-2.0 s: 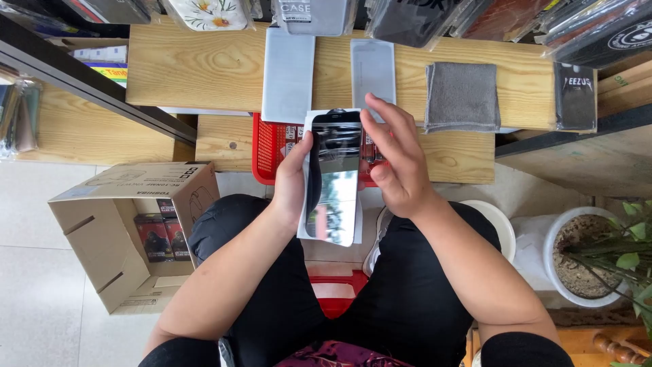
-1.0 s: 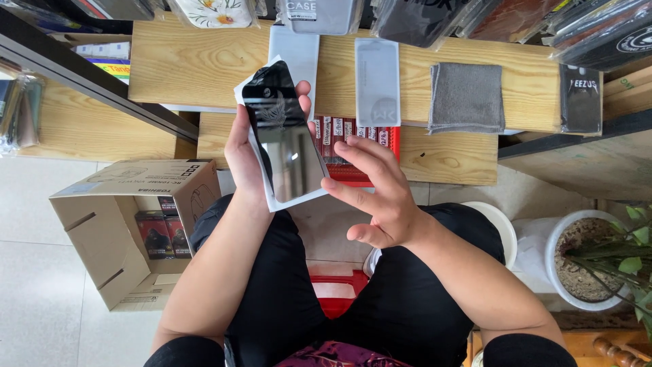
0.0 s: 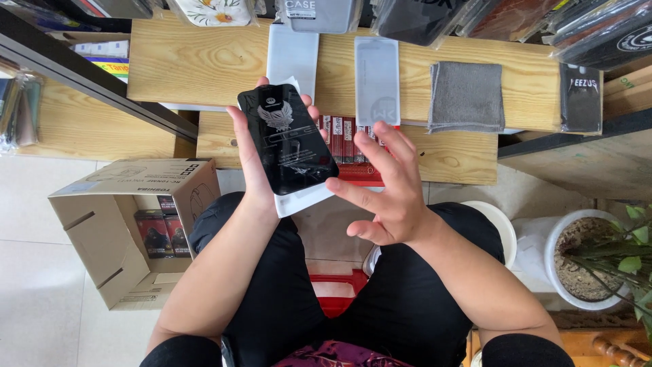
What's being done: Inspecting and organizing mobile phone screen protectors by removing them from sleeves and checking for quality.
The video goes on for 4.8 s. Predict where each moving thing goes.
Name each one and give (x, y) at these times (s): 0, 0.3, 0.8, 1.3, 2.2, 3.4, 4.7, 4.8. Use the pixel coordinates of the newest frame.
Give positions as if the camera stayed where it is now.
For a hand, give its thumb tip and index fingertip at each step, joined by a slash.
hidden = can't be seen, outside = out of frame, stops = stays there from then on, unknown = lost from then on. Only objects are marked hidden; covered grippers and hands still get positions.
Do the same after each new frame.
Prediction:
black glass screen protector: (287, 139) (284, 139) (308, 146) (336, 166) (357, 167) (399, 157) stops
white translucent protector sleeve: (300, 200) (301, 197) (296, 184) (316, 169) (342, 155) (327, 156) (325, 150) (324, 149)
left hand: (229, 106)/(268, 77) (226, 108)/(267, 78) (263, 109)/(282, 86) (311, 144)/(327, 95) (382, 194)/(350, 107) (347, 149)/(324, 95) stops
right hand: (350, 237)/(327, 186) (354, 233)/(334, 178) (340, 261)/(314, 211) (352, 239)/(324, 192) (371, 166)/(377, 102) (452, 122)/(381, 97) (447, 128)/(373, 103) (444, 129)/(370, 105)

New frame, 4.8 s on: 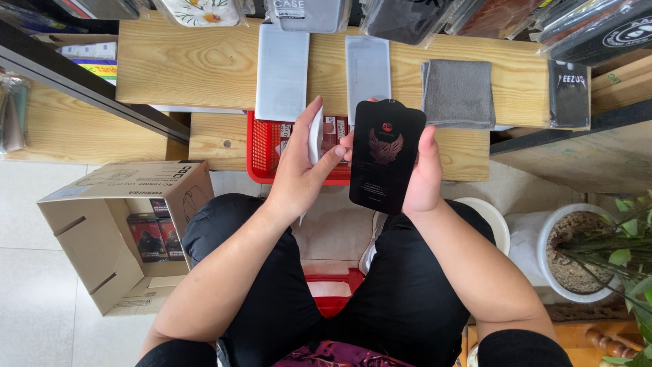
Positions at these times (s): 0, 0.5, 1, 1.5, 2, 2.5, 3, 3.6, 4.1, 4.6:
black glass screen protector: (386, 156) (382, 150) (385, 149) (391, 150) (392, 153) (418, 129) (416, 126) (406, 126) (389, 132) (354, 133)
white translucent protector sleeve: (315, 148) (314, 146) (319, 156) (339, 159) (338, 157) (334, 168) (331, 157) (337, 157) (330, 164) (337, 176)
left hand: (342, 146)/(318, 96) (346, 146)/(323, 99) (314, 131)/(329, 104) (336, 151)/(333, 147) (337, 156)/(339, 150) (338, 148)/(338, 145) (340, 150)/(344, 149) (341, 153)/(346, 147) (340, 157)/(347, 150) (342, 154)/(344, 154)
right hand: (433, 126)/(360, 103) (424, 109)/(352, 111) (427, 105)/(358, 113) (435, 150)/(399, 89) (429, 141)/(402, 87) (489, 105)/(446, 78) (482, 103)/(453, 86) (467, 103)/(449, 90) (436, 115)/(455, 91) (364, 142)/(370, 105)

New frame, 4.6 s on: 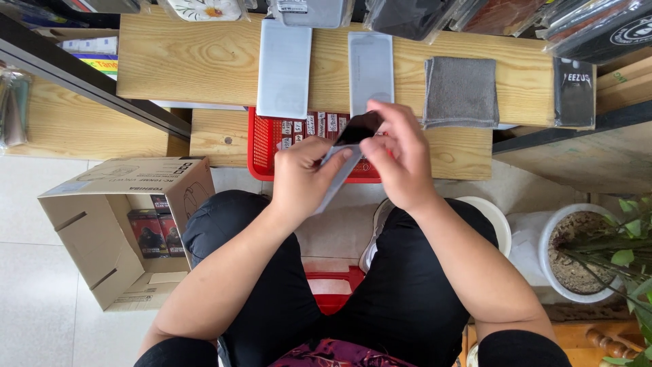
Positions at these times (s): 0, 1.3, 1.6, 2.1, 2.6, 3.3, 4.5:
white translucent protector sleeve: (338, 173) (346, 178) (344, 183) (326, 165) (332, 148) (357, 172) (308, 138)
left hand: (344, 151)/(346, 151) (354, 164)/(354, 147) (352, 162)/(351, 147) (305, 121)/(312, 122) (302, 122)/(316, 133) (354, 155)/(340, 163) (287, 101)/(302, 123)
right hand: (367, 140)/(373, 102) (359, 149)/(363, 127) (355, 155)/(357, 143) (322, 204)/(312, 180) (315, 201)/(314, 204) (383, 123)/(375, 145) (329, 174)/(325, 182)

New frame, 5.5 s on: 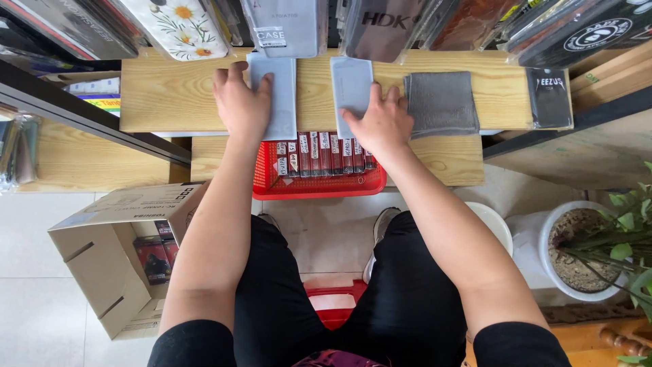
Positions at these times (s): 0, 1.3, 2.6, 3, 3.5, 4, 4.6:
white translucent protector sleeve: (275, 98) (276, 87) (252, 95) stops
white translucent protector sleeve: (352, 95) (351, 113) (311, 163) (309, 165) (313, 166) (309, 170) (349, 226)
black glass screen protector: hidden hidden hidden hidden (313, 107) (297, 98) (362, 153)
left hand: (267, 75)/(244, 67) (311, 96)/(267, 61) (260, 127)/(355, 146) (262, 124)/(349, 136) (279, 124)/(354, 141) (299, 138)/(343, 134) (348, 186)/(397, 198)
right hand: (341, 109)/(375, 90) (354, 118)/(354, 119) (310, 211)/(320, 218) (309, 211)/(312, 217) (311, 197)/(309, 198) (365, 126)/(357, 139) (403, 134)/(336, 115)

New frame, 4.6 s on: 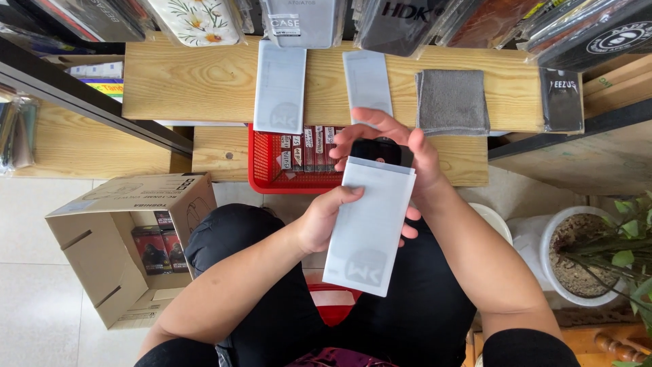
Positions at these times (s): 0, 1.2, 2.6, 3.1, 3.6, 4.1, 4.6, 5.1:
white translucent protector sleeve: (369, 226) (361, 229) (312, 235) (283, 217) (282, 221) (295, 229) (288, 223) (299, 239)
black glass screen protector: (380, 152) (371, 164) (323, 172) (291, 153) (299, 159) (327, 180) (295, 150) (318, 175)
left hand: (365, 185)/(412, 199) (337, 154)/(399, 169) (293, 126)/(329, 122) (244, 108)/(312, 106) (258, 109)/(322, 109) (304, 130)/(341, 138) (254, 110)/(327, 124) (289, 124)/(338, 123)
right hand: (424, 133)/(353, 111) (423, 94)/(370, 94) (340, 175)/(322, 131) (312, 247)/(282, 201) (316, 242)/(286, 201) (357, 169)/(329, 128) (311, 262)/(274, 218) (338, 200)/(307, 154)

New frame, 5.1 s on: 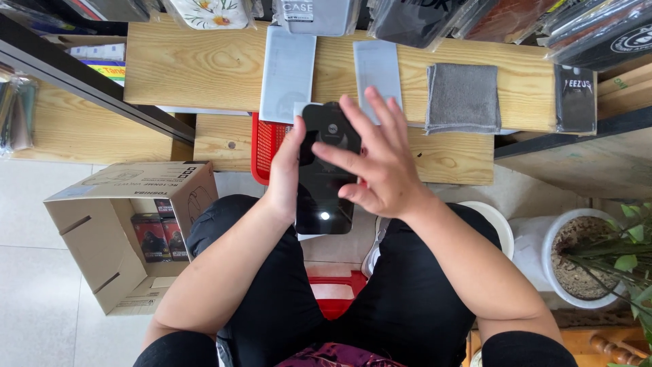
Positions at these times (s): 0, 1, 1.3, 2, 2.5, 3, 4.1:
white translucent protector sleeve: (305, 234) (305, 224) (307, 236) (310, 237) (310, 236) (313, 242) (350, 195)
black glass screen protector: (326, 169) (310, 154) (328, 167) (332, 171) (329, 170) (340, 182) (316, 155)
left hand: (298, 115)/(349, 116) (270, 105)/(336, 120) (296, 118)/(356, 119) (308, 120)/(364, 145) (304, 120)/(356, 130) (321, 130)/(370, 137) (285, 109)/(331, 113)
right hand: (346, 196)/(316, 147) (314, 243)/(279, 201) (336, 208)/(303, 162) (366, 177)/(353, 112) (333, 212)/(304, 158) (356, 176)/(343, 115) (367, 198)/(340, 131)

